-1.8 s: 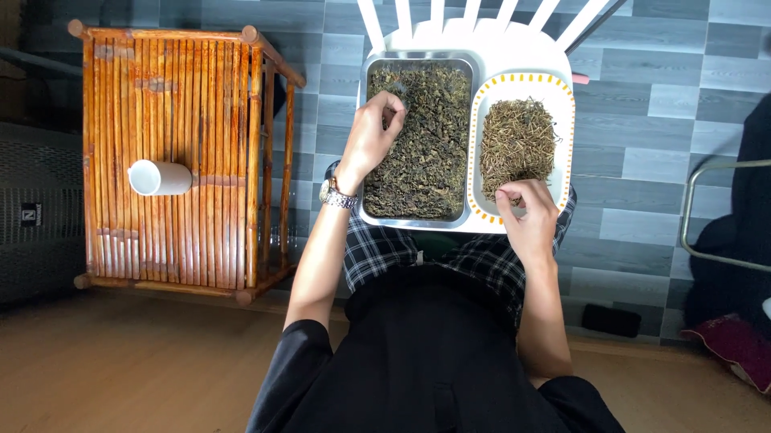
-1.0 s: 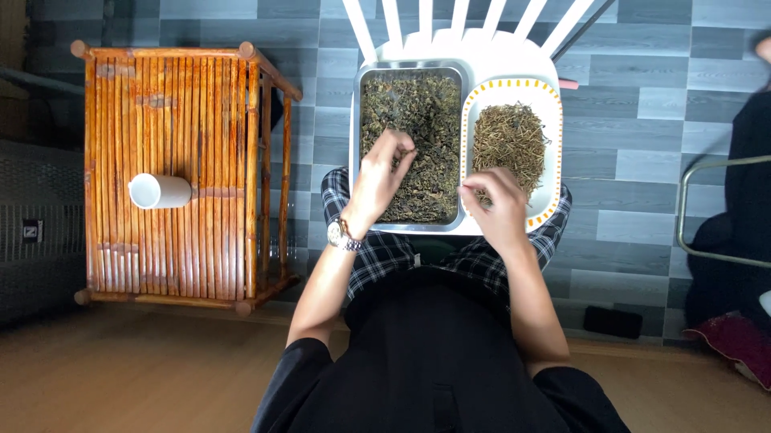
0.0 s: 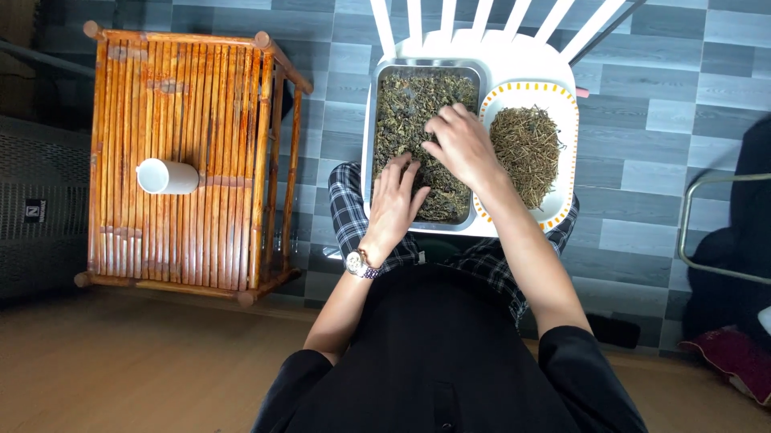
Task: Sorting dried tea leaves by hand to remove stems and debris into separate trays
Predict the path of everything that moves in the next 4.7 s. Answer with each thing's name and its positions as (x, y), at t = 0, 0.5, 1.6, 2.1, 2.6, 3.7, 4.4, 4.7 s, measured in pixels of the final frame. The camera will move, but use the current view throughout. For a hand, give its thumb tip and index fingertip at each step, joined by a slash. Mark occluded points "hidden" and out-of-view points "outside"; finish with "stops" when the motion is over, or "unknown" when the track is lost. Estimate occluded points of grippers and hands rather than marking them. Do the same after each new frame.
left hand: (428, 186)/(419, 166) (439, 192)/(426, 163) (438, 179)/(417, 146) (438, 180)/(417, 146) (438, 179)/(433, 151) (440, 195)/(441, 172) stops
right hand: (428, 143)/(430, 132) (406, 138)/(405, 127) (409, 127)/(414, 119) (412, 130)/(411, 120) (420, 134)/(429, 127) (415, 130)/(417, 126) (406, 132)/(406, 127) (416, 132)/(411, 125)

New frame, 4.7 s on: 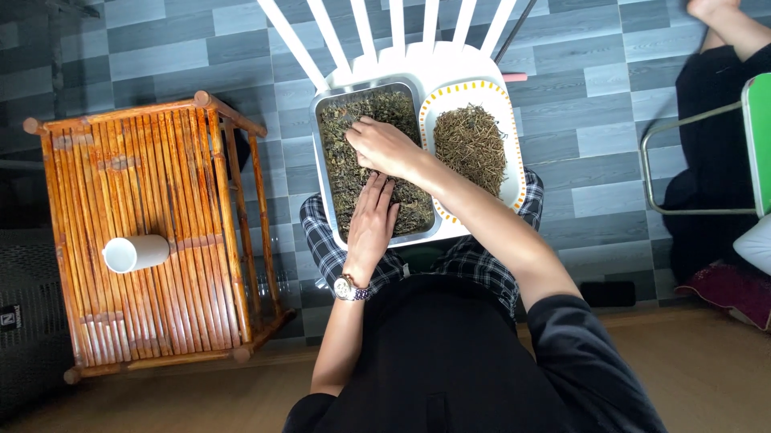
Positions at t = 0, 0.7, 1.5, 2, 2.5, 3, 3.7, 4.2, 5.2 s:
left hand: (398, 206)/(394, 183) (399, 205)/(393, 183) (399, 205)/(394, 183) (398, 205)/(394, 178) (350, 162)/(345, 165) (358, 150)/(354, 145) (363, 151)/(360, 152) (418, 194)/(411, 201) (359, 150)/(347, 142)
right hand: (364, 151)/(357, 145) (384, 161)/(381, 164) (392, 170)/(385, 169) (460, 180)/(470, 180) (467, 175)/(474, 180) (470, 176)/(471, 176) (469, 175)/(470, 177) (416, 198)/(416, 194) (456, 185)/(458, 184)

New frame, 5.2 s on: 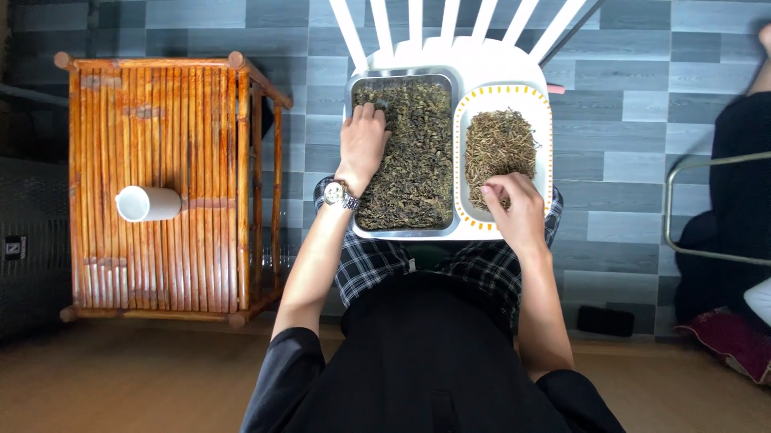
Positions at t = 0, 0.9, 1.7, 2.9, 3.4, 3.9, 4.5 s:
left hand: (390, 137)/(380, 127) (393, 164)/(392, 151) (385, 136)/(386, 136) (391, 151)/(387, 147) (406, 157)/(412, 138) (383, 109)/(391, 100) (400, 138)/(396, 129)

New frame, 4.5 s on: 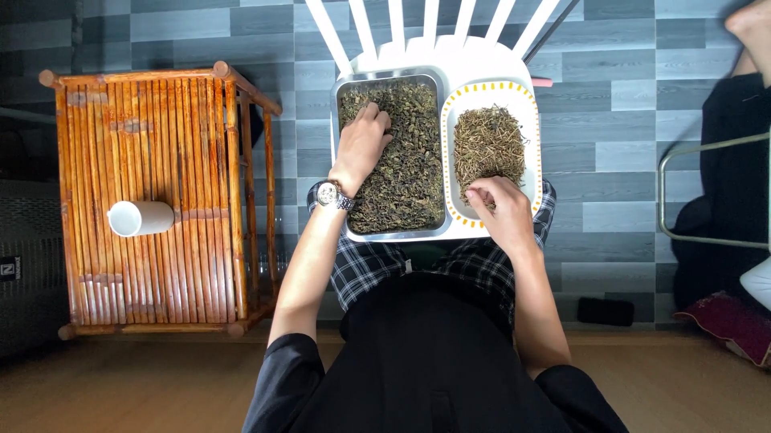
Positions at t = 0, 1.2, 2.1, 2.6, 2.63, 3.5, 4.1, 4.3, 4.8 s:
left hand: (389, 139)/(384, 131) (381, 141)/(382, 137) (392, 145)/(392, 141) (395, 146)/(392, 146) (394, 146)/(392, 146) (392, 148)/(389, 148) (430, 214)/(429, 214) (430, 218)/(429, 218) (435, 224)/(434, 229)
right hand: (471, 192)/(471, 191) (470, 193)/(471, 190) (472, 193)/(473, 191) (471, 193)/(471, 191) (471, 193)/(471, 191) (467, 193)/(467, 192) (429, 207)/(436, 209) (431, 211)/(440, 218) (446, 208)/(446, 212)

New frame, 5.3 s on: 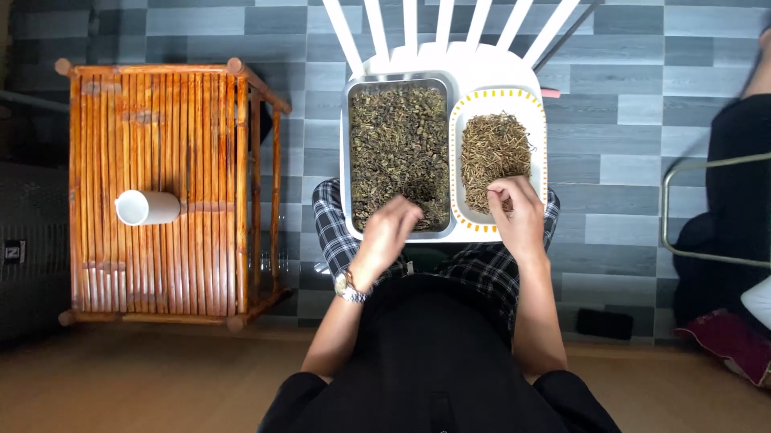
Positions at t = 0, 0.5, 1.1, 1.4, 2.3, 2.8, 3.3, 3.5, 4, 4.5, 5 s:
left hand: (419, 211)/(421, 219) (382, 146)/(380, 138) (383, 146)/(382, 144) (387, 153)/(389, 154) (419, 205)/(422, 203) (415, 202)/(418, 198) (418, 203)/(417, 197) (421, 206)/(418, 201) (425, 210)/(422, 205) (431, 214)/(428, 211) (428, 222)/(424, 221)
right hand: (492, 191)/(490, 190) (483, 192)/(483, 193) (482, 193)/(482, 194) (480, 193)/(477, 192) (426, 200)/(431, 201) (427, 199)/(427, 199) (427, 198)/(426, 198) (426, 201)/(425, 201) (431, 205)/(428, 203) (436, 204)/(433, 203) (499, 186)/(495, 192)

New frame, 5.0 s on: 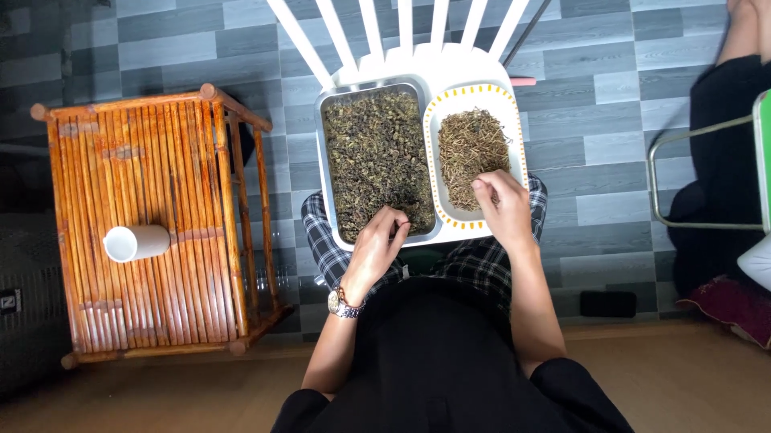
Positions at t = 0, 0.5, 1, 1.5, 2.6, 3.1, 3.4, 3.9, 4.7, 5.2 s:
left hand: (410, 226)/(406, 225) (364, 183)/(367, 182) (375, 154)/(374, 135) (379, 144)/(378, 139) (389, 124)/(380, 120) (386, 122)/(386, 121) (400, 145)/(401, 133) (396, 136)/(393, 134) (382, 129)/(392, 125) (399, 140)/(407, 125)

